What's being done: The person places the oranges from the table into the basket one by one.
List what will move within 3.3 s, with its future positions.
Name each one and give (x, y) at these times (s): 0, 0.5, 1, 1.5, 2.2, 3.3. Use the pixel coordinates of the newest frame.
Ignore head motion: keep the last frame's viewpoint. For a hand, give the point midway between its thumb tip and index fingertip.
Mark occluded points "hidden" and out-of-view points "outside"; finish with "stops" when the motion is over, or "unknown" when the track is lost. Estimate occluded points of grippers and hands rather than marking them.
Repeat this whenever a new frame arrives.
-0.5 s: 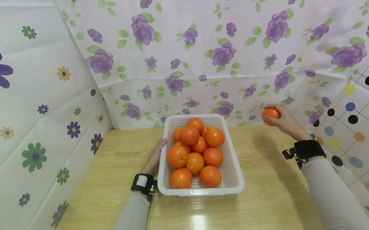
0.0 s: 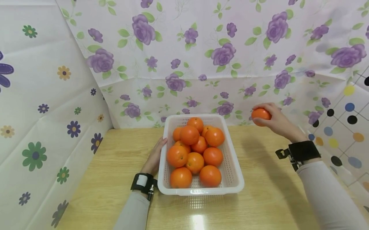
orange: (261, 117) (253, 119) (244, 121) (234, 126) (214, 138) hidden
right hand: (250, 115) (241, 118) (232, 122) (222, 128) (205, 142) unknown

